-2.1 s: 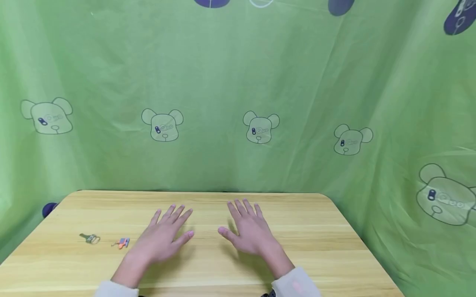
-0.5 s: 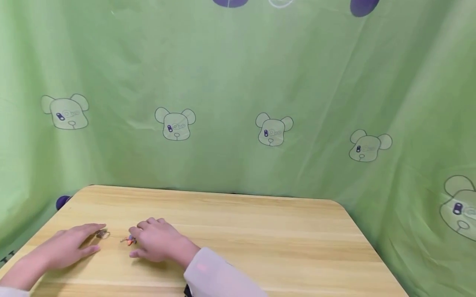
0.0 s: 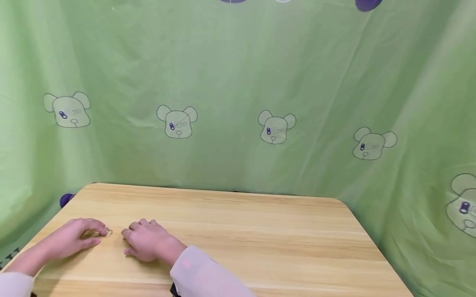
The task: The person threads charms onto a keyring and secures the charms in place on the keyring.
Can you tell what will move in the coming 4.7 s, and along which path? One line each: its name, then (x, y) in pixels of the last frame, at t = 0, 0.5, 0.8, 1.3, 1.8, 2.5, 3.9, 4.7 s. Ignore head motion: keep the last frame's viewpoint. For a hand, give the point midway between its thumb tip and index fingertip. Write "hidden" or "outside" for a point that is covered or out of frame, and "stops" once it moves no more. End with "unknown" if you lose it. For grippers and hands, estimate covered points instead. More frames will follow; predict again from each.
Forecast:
metal key on keyring: (104, 233) (105, 234) (106, 233) (106, 234) (106, 232) (115, 219) (188, 209) (220, 215)
left hand: (120, 236) (120, 237) (121, 236) (122, 236) (121, 230) (130, 209) (202, 199) (233, 203)
right hand: (136, 243) (139, 240) (141, 239) (148, 236) (152, 236) (160, 212) (212, 198) (242, 202)

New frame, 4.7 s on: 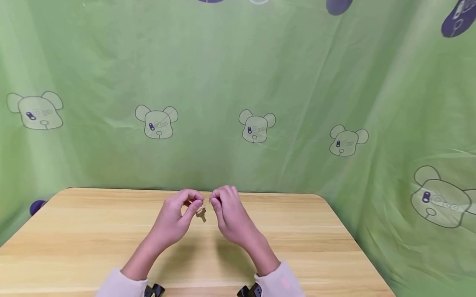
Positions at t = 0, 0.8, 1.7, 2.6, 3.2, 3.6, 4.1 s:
right hand: (223, 199) (225, 200) (223, 201) (222, 202) (216, 202) (214, 206) (214, 205)

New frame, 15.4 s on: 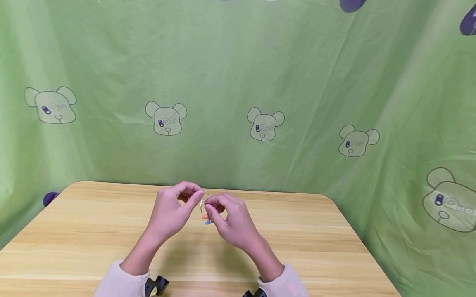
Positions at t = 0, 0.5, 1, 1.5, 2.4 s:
metal key on keyring: (202, 204) (202, 208) (199, 227) (202, 243) (202, 249)
small colorful charm: (207, 219) (209, 222) (211, 238) (215, 256) (218, 258)
left hand: (215, 192) (215, 197) (213, 220) (213, 236) (213, 244)
right hand: (219, 205) (219, 213) (222, 233) (224, 248) (227, 250)

